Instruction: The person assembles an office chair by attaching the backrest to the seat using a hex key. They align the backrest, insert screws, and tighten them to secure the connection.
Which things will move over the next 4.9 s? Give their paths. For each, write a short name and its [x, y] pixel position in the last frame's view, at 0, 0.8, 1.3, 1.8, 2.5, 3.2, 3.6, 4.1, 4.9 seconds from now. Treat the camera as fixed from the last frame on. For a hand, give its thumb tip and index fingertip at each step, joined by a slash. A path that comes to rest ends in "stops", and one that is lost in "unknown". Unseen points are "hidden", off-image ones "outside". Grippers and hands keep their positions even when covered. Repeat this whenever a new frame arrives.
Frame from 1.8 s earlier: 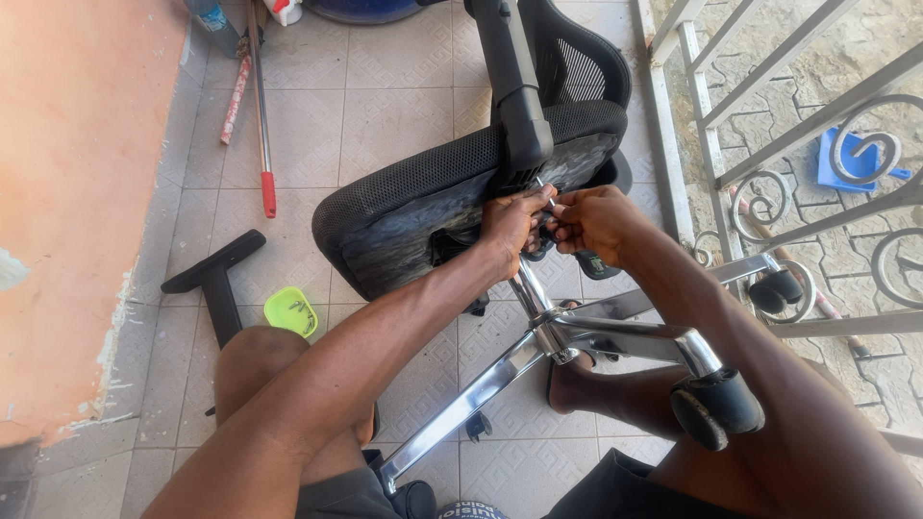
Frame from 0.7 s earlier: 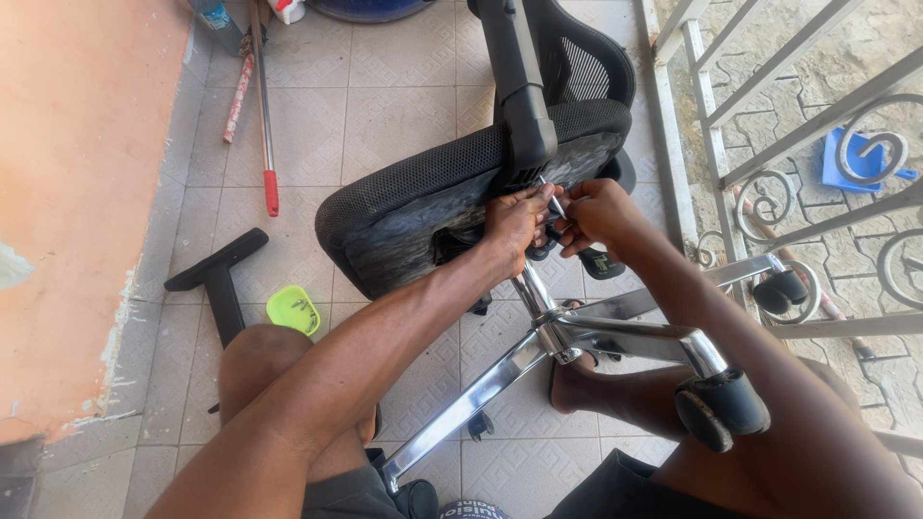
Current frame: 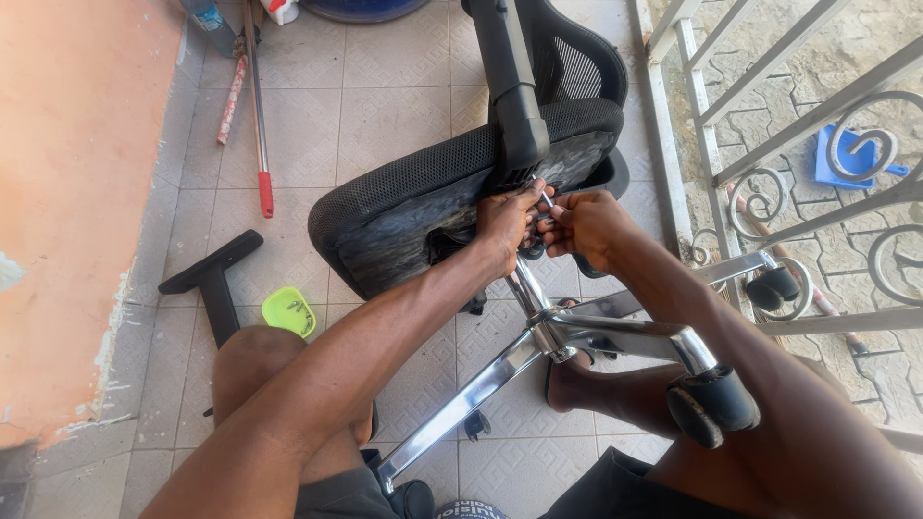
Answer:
right hand: [553, 204]/[543, 214] [564, 195]/[553, 198] [549, 197]/[543, 203] [554, 214]/[550, 199] [557, 208]/[545, 209] [541, 221]/[563, 225] [538, 224]/[560, 231] [560, 204]/[553, 231] [552, 217]/[559, 205]

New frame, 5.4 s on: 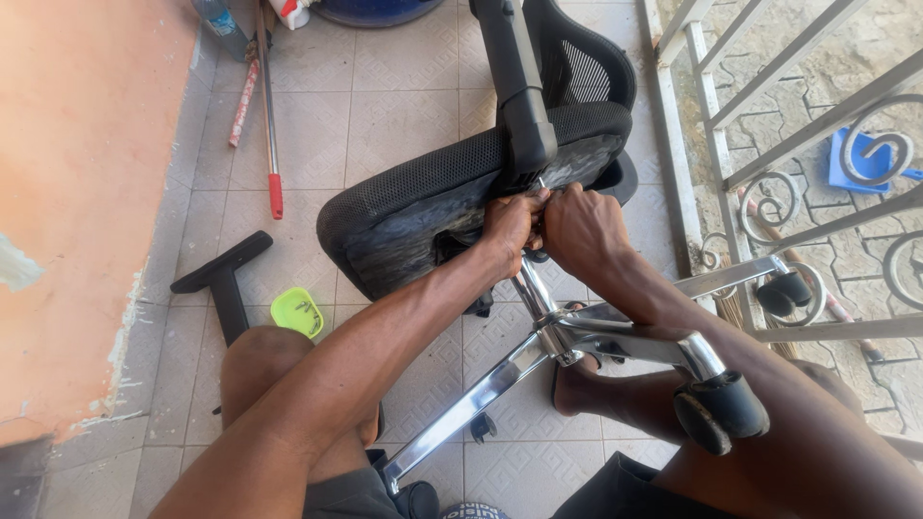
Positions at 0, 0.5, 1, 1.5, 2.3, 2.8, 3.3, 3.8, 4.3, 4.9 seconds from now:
black mesh office chair: [487, 195] [485, 192] [483, 195] [482, 197] [482, 197] [488, 199] [496, 198] [506, 210] [499, 223] [506, 227]
silver hex key: [544, 189] [548, 195] [541, 191] [541, 191] [540, 192] [547, 198] [546, 209] [562, 173] [547, 178] [543, 177]
left hand: [544, 189]/[551, 203] [546, 189]/[555, 192] [543, 194]/[550, 197] [544, 195]/[546, 201] [539, 193]/[545, 211] [524, 221]/[511, 234] [503, 227]/[505, 216] [533, 184]/[501, 135] [539, 118]/[519, 138] [533, 122]/[524, 133]
right hand: [553, 224]/[572, 224] [551, 213]/[555, 211] [538, 216]/[545, 221] [539, 207]/[548, 224] [530, 219]/[526, 222] [533, 221]/[538, 231] [547, 228]/[539, 239] [554, 177]/[549, 198] [540, 179]/[534, 195] [535, 175]/[531, 200]

